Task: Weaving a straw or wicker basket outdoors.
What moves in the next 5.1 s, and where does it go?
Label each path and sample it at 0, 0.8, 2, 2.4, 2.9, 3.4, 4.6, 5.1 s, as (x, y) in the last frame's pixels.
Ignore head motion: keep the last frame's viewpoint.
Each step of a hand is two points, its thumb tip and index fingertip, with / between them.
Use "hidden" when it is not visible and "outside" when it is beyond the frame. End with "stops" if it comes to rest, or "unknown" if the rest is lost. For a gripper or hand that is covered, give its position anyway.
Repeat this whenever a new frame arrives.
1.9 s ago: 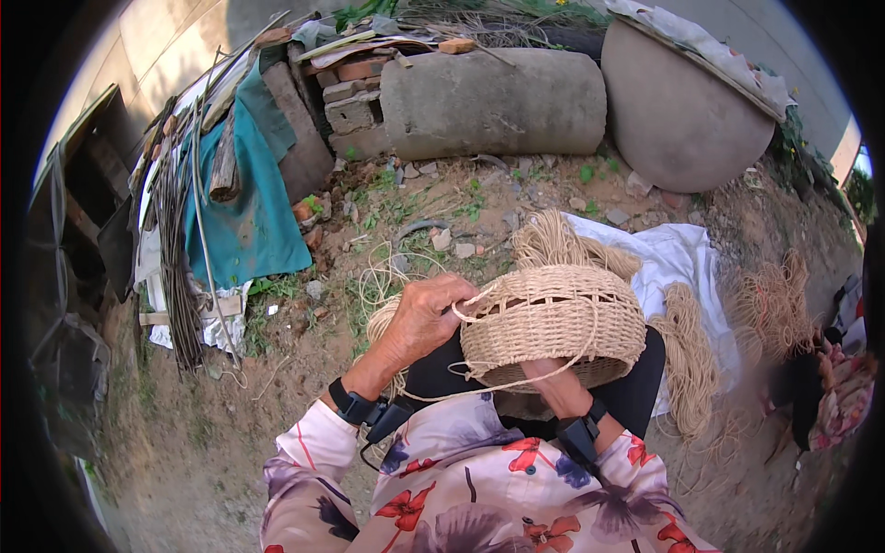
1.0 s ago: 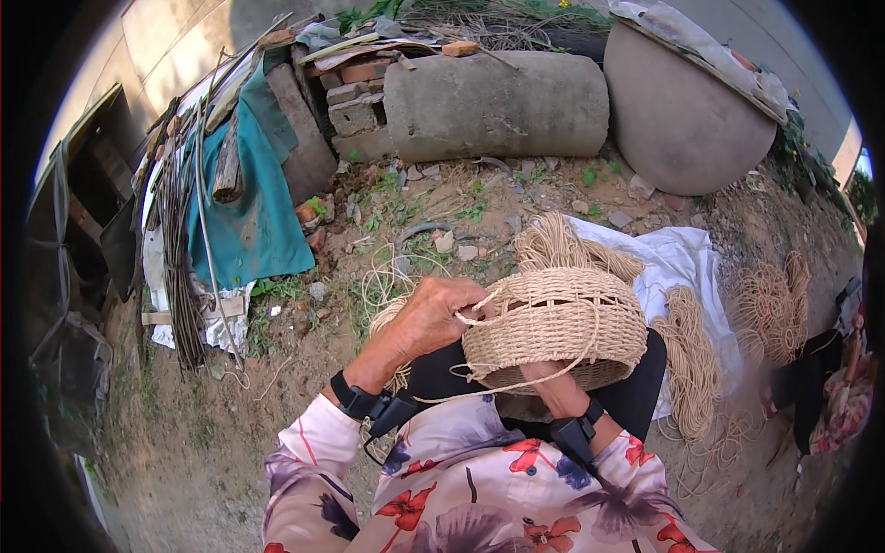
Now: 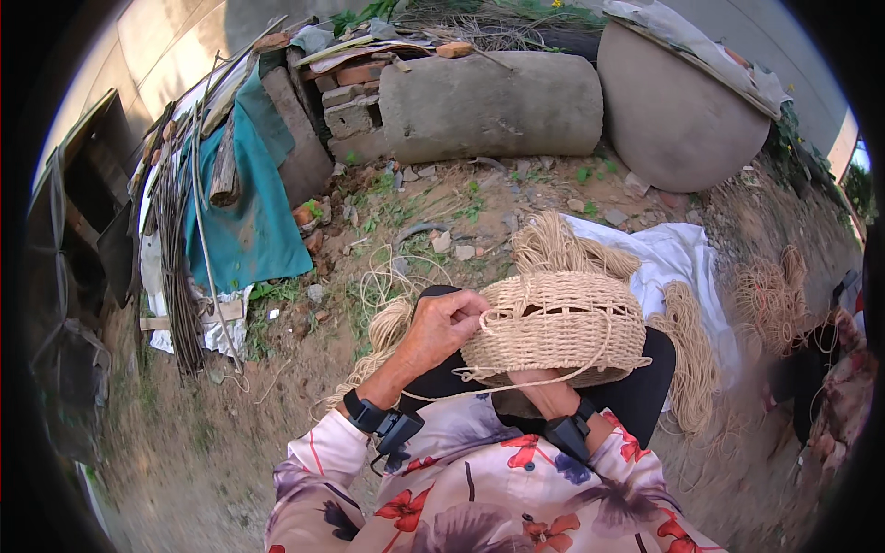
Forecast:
straw weaving cord: (483, 321) (439, 327) (470, 321) (431, 316) (410, 318) (482, 321) (462, 328) (471, 322)
left hand: (480, 321)/(484, 311) (433, 318)/(432, 310) (450, 321)/(446, 316) (387, 323)/(383, 308) (353, 325)/(348, 326) (469, 335)/(469, 326) (586, 340)/(595, 305) (541, 340)/(544, 305)
right hand: (508, 347)/(505, 327) (531, 364)/(525, 345) (529, 359)/(519, 354) (527, 352)/(516, 353) (539, 346)/(527, 355) (531, 347)/(520, 356) (527, 357)/(521, 352) (548, 350)/(538, 333)

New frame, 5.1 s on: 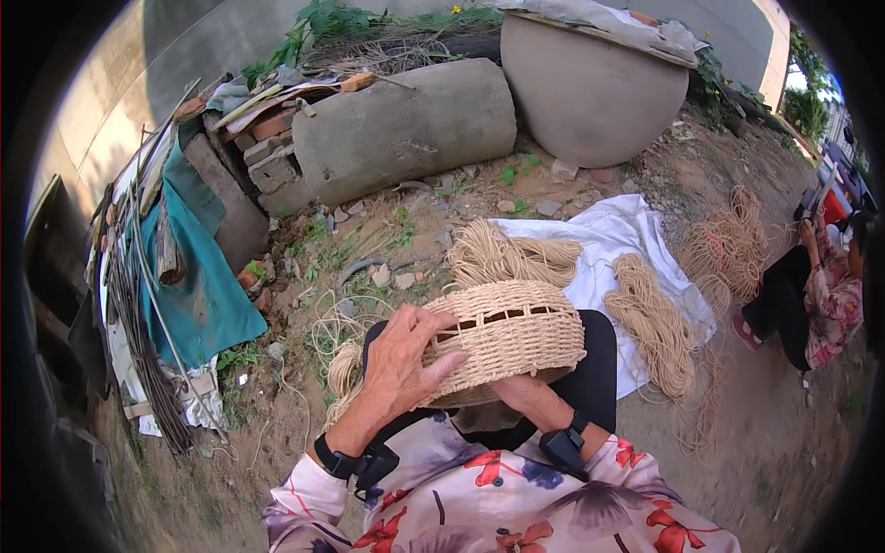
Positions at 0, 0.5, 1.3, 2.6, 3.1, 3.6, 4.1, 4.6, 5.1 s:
straw weaving cord: (392, 356) (403, 349) (418, 350) (416, 347) (426, 340) (415, 386) (423, 385) (425, 382) (440, 389)
left hand: (463, 358)/(457, 324) (407, 359)/(400, 343) (417, 351)/(404, 359) (413, 351)/(404, 356) (426, 336)/(410, 345) (408, 347)/(409, 351) (400, 346)/(399, 350) (410, 348)/(403, 351) (417, 346)/(406, 352)
right hand: (485, 362)/(474, 347) (504, 340)/(482, 330) (476, 385)/(463, 369) (485, 364)/(485, 340) (492, 366)/(496, 338) (487, 360)/(488, 332) (484, 363)/(479, 335) (490, 381)/(470, 363) (490, 384)/(470, 364)

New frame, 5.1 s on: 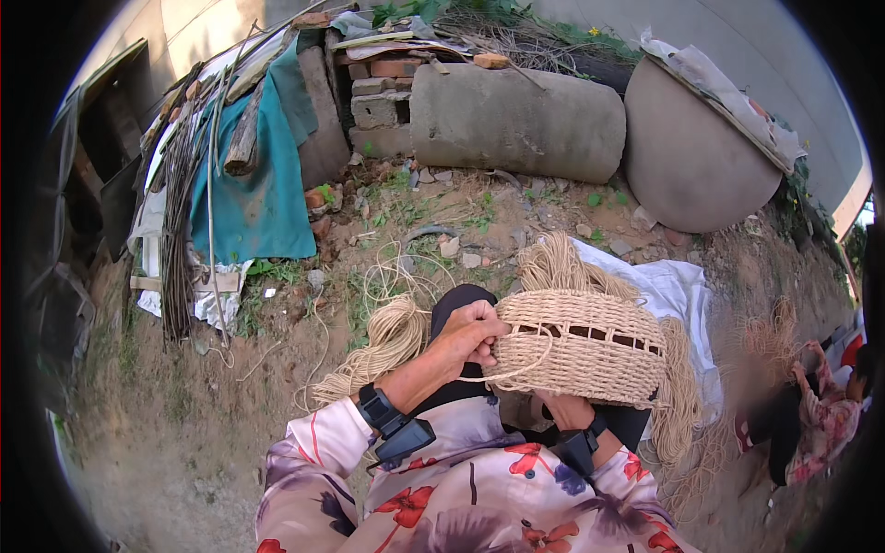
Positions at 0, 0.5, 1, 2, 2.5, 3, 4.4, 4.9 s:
woven straw basket: (575, 346) (577, 346) (577, 344) (552, 338) (553, 339) (558, 338) stops
straw weaving cord: (512, 373) (512, 369) (513, 365) (478, 361) (411, 321) (515, 310) (431, 307) (440, 343)
left hand: (507, 326)/(493, 327) (493, 328)/(496, 333) (495, 326)/(498, 326) (465, 313)/(458, 308) (344, 334)/(334, 331) (504, 316)/(495, 311) (362, 314)/(360, 319) (348, 311)/(355, 314)
right hand: (539, 385)/(530, 360) (552, 393)/(544, 370) (535, 368)/(539, 340) (550, 357)/(548, 338) (556, 358)/(558, 344) (565, 343)/(552, 335) (557, 343)/(544, 345) (534, 337)/(526, 325)

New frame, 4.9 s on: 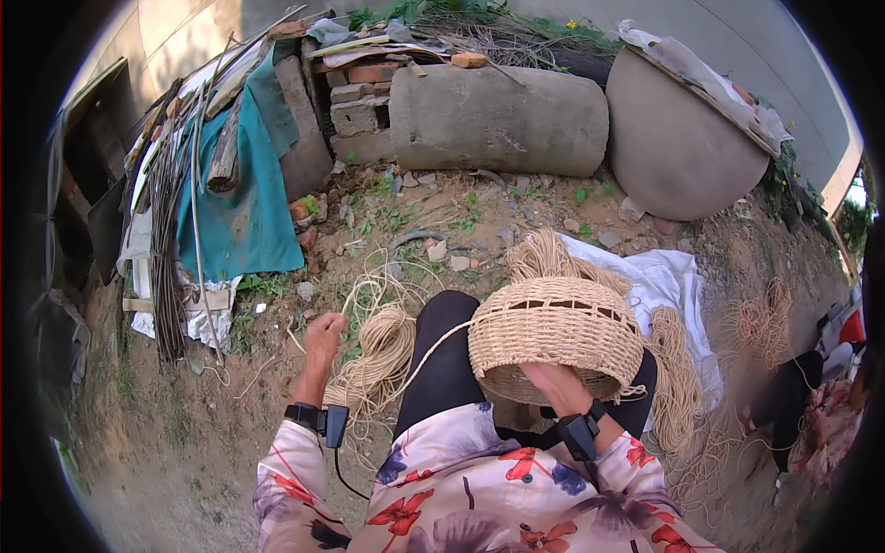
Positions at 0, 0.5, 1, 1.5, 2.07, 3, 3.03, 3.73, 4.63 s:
woven straw basket: (556, 339) (557, 339) (556, 339) (558, 339) (557, 338) (539, 334) (541, 334) (545, 351) (544, 348)
straw weaving cord: (431, 348) (487, 275) (494, 284) (486, 320) (484, 327) (550, 331) (553, 331) (511, 367) (512, 361)
left hand: (337, 322)/(344, 324) (489, 311)/(485, 312) (487, 305)/(478, 308) (477, 324)/(477, 320) (479, 323)/(481, 313) (538, 330)/(534, 326) (543, 333)/(539, 329) (513, 327)/(509, 328) (519, 326)/(508, 320)
right hand: (526, 338)/(518, 325) (546, 325)/(524, 314) (532, 359)/(524, 339) (530, 359)/(519, 339) (522, 357)/(510, 342) (532, 322)/(517, 309) (538, 325)/(521, 312) (559, 334)/(533, 320) (548, 336)/(521, 324)

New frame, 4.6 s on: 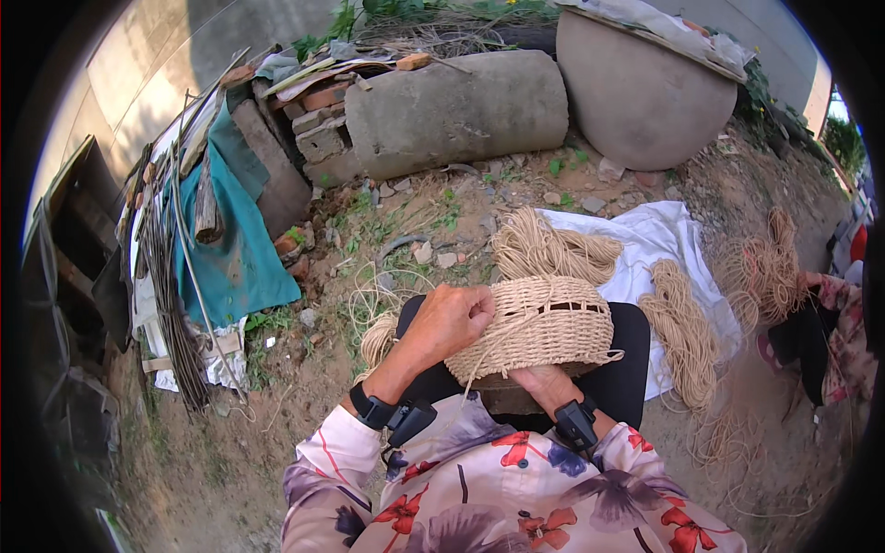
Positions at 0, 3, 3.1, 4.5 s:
straw weaving cord: (489, 348) (448, 335) (454, 336) (459, 332)
left hand: (489, 313)/(479, 308) (421, 347)/(417, 338) (450, 342)/(446, 338) (454, 338)/(447, 341)

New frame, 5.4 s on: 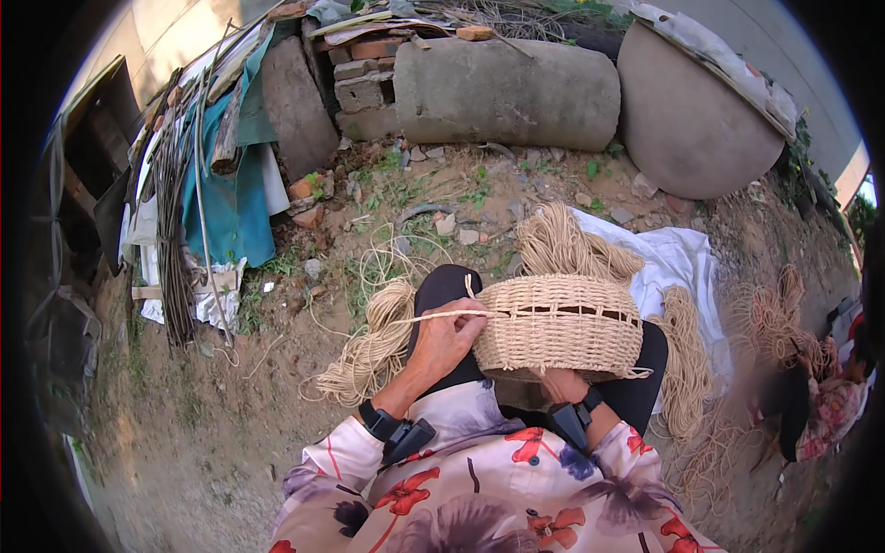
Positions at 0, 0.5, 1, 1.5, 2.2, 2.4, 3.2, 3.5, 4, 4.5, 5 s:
straw weaving cord: (454, 314) (446, 316) (440, 340) (466, 377) (492, 390) (486, 368) (486, 287) (493, 262) (491, 263) (492, 267) (497, 254)
left hand: (480, 322)/(481, 315) (455, 308)/(450, 310) (466, 321)/(465, 317) (506, 363)/(504, 353) (519, 370)/(520, 362) (508, 351)/(510, 340) (514, 318)/(509, 313) (517, 313)/(515, 299) (515, 314)/(512, 302) (516, 315)/(508, 306) (518, 304)/(513, 300)
right hand: (534, 354)/(522, 344) (541, 369)/(539, 347) (526, 365)/(524, 347) (538, 356)/(529, 339) (556, 346)/(535, 331) (567, 329)/(531, 316) (564, 320)/(525, 305) (559, 330)/(530, 312) (536, 372)/(531, 350) (538, 379)/(527, 359) (541, 349)/(539, 323)

